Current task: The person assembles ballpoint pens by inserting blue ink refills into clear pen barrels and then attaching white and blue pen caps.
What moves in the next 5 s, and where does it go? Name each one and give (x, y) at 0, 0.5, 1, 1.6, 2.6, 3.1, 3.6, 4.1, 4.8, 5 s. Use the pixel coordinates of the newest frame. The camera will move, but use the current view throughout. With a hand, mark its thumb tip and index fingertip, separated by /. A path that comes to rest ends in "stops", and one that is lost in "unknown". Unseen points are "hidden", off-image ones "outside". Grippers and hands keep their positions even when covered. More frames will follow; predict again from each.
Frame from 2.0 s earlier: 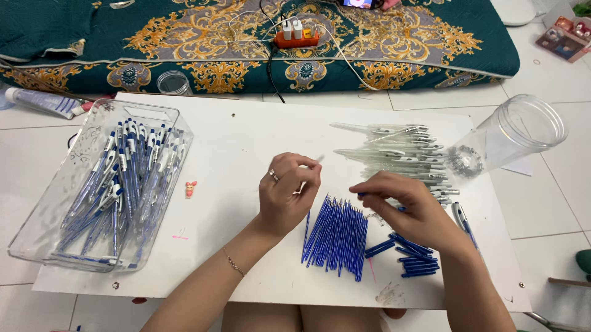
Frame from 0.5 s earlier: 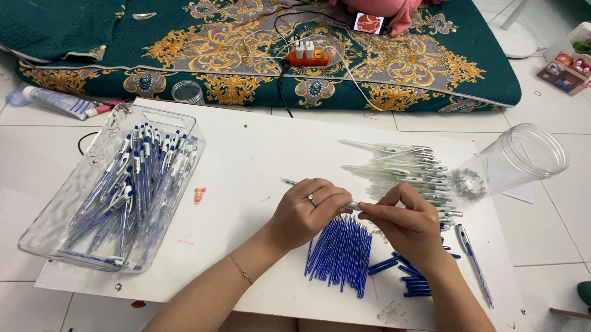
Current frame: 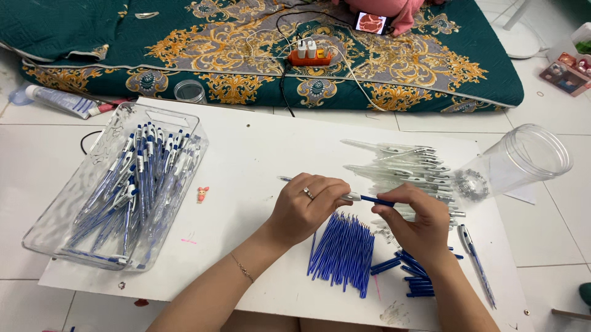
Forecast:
blue ink refill: (312, 249) (312, 249) (312, 249) (312, 249) (313, 239) (329, 223) (349, 204) (355, 207) (343, 203) (340, 208)
small metal spring: hidden hidden hidden hidden hidden hidden (377, 211) (365, 209) (359, 202) (358, 201)
left hand: (351, 196)/(348, 190) (354, 200)/(351, 195) (348, 208)/(335, 194) (165, 146)/(162, 129) (308, 221)/(302, 231) (310, 208)/(308, 202) (337, 202)/(351, 197) (366, 212)/(363, 207) (359, 205)/(349, 196) (361, 207)/(354, 199)
right hand: (373, 205)/(378, 195) (363, 208)/(360, 195) (360, 211)/(357, 194) (383, 210)/(378, 211) (391, 243)/(395, 245) (397, 241)/(394, 240) (388, 211)/(378, 212) (371, 211)/(369, 210) (364, 203)/(361, 202) (363, 202)/(360, 203)

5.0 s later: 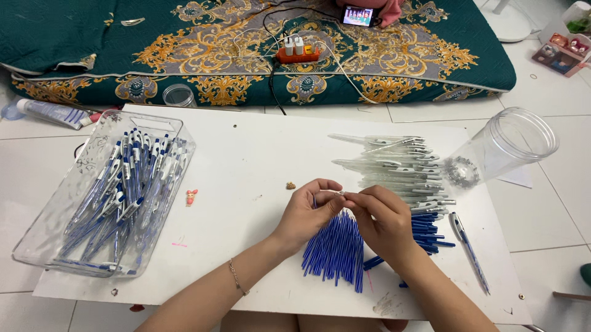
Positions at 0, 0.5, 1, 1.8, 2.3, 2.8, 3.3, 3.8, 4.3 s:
right hand: (346, 195)/(344, 196) (350, 193)/(346, 201) (351, 193)/(350, 199) (349, 200)/(347, 194) (352, 203)/(350, 186) (351, 201)/(347, 194) (357, 199)/(358, 190) (354, 202)/(358, 195) (350, 206)/(350, 201)

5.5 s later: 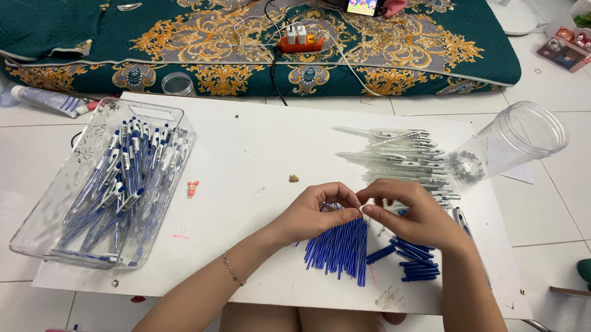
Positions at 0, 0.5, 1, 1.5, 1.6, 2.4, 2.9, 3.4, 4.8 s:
blue ink refill: (316, 224) (328, 211) (330, 208) (331, 209) (330, 208) (314, 179) (306, 164) (309, 161) hidden
small metal spring: (361, 208) (355, 194) (344, 194) (344, 195) (342, 194) hidden hidden hidden hidden
clear pen barrel with white clip: (371, 133) (371, 133) (371, 133) (371, 133) (371, 133) (371, 133) (369, 118) (359, 112) (297, 149)
left hand: (359, 211)/(359, 203) (330, 171)/(345, 186) (325, 177)/(345, 186) (328, 180)/(343, 185) (327, 183)/(342, 188) (296, 170)/(299, 164) (306, 167)/(309, 165) (308, 158)/(317, 165) (309, 159)/(321, 147)
right hand: (365, 206)/(354, 205) (359, 196)/(355, 196) (347, 200)/(345, 198) (349, 196)/(344, 195) (347, 197)/(342, 196) (360, 162)/(359, 148) (367, 130)/(367, 127) (355, 116)/(356, 111) (382, 253)/(379, 252)

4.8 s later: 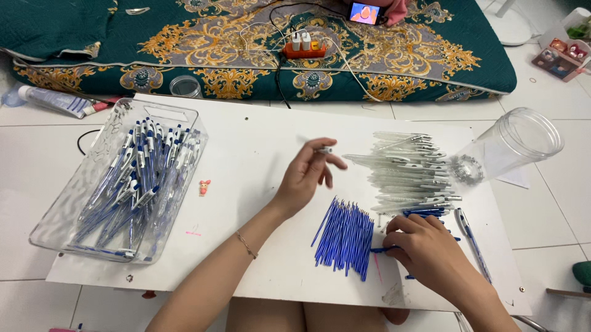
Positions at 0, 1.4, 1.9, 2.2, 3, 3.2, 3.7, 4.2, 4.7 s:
clear pen barrel with white clip: (316, 147) (308, 159) (314, 160) (314, 160) (310, 162) (309, 163) (279, 147) hidden hidden
short blue pen plunger: (383, 249) (346, 166) (350, 166) hidden hidden hidden hidden hidden hidden
left hand: (324, 157)/(335, 146) (332, 166)/(344, 157) (337, 168)/(347, 159) (337, 167)/(342, 166) (334, 169)/(331, 146) (335, 171)/(330, 150) (301, 141)/(304, 126) (171, 154)/(158, 142) (317, 218)/(311, 214)
right hand: (389, 249)/(387, 248) (357, 164)/(349, 167) (361, 164)/(351, 167) (352, 170)/(346, 168) (350, 168)/(349, 167) (352, 168)/(349, 166) (348, 171)/(351, 153) (374, 201)/(370, 204) (388, 221)/(393, 225)

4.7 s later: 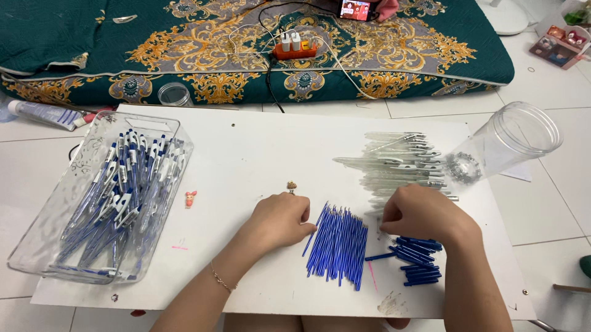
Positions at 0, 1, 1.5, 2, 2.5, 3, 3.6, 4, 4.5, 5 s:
blue ink refill: (314, 231) (299, 200) (325, 185) (326, 187) (326, 188) (326, 187) (327, 188) (327, 187) (328, 189) (329, 183)
small metal spring: hidden (355, 193) (355, 169) (352, 173) (349, 176) (351, 173) (350, 175) (352, 174) (349, 176) (351, 170)
left hand: (308, 226)/(302, 222) (297, 205)/(291, 205) (317, 188)/(312, 191) (319, 191)/(315, 194) (320, 192)/(315, 195) (319, 191)/(313, 194) (322, 194)/(315, 196) (322, 192)/(315, 195) (323, 194)/(316, 196) (324, 188)/(320, 187)
right hand: (382, 227)/(387, 231) (361, 200)/(364, 198) (365, 166)/(357, 168) (363, 169)/(355, 174) (361, 172)/(351, 176) (363, 168)/(354, 172) (361, 170)/(354, 177) (363, 168)/(357, 176) (361, 170)/(354, 176) (375, 163)/(370, 144)

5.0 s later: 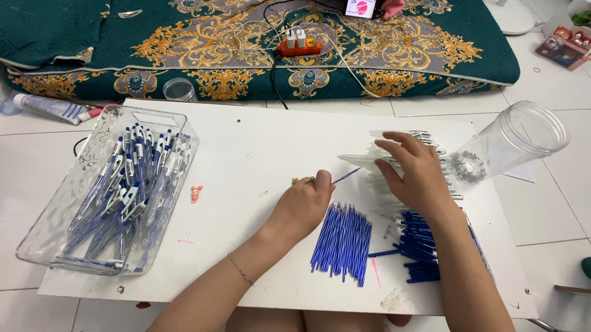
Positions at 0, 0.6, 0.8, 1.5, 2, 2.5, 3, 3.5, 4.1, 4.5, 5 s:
blue ink refill: (334, 183) (338, 180) (338, 180) (335, 178) (355, 173) hidden hidden hidden hidden hidden hidden
clear pen barrel with white clip: (371, 161) (372, 161) (376, 159) (407, 143) (376, 153) (336, 171) (344, 189) (327, 185) (331, 184) (317, 188) (316, 186)
short blue pen plunger: (383, 254) (383, 254) (383, 254) (383, 254) (383, 254) (383, 254) (384, 254) (380, 257) (374, 177) (365, 183) hidden
left hand: (329, 188)/(324, 187) (320, 195)/(337, 176) (319, 195)/(334, 182) (316, 193)/(332, 178) (334, 198)/(355, 180) (338, 190)/(349, 177) (352, 200)/(344, 191) (342, 195)/(332, 192) (345, 192)/(350, 172) (346, 190)/(345, 178) (345, 189)/(345, 183)
right hand: (381, 163)/(377, 144) (363, 168)/(365, 157) (369, 162)/(368, 155) (418, 140)/(423, 133) (370, 156)/(381, 142) (392, 237)/(390, 242) (395, 258)/(389, 250) (388, 260)/(384, 256) (371, 180)/(368, 177) (369, 179)/(366, 182) (360, 183)/(357, 187)

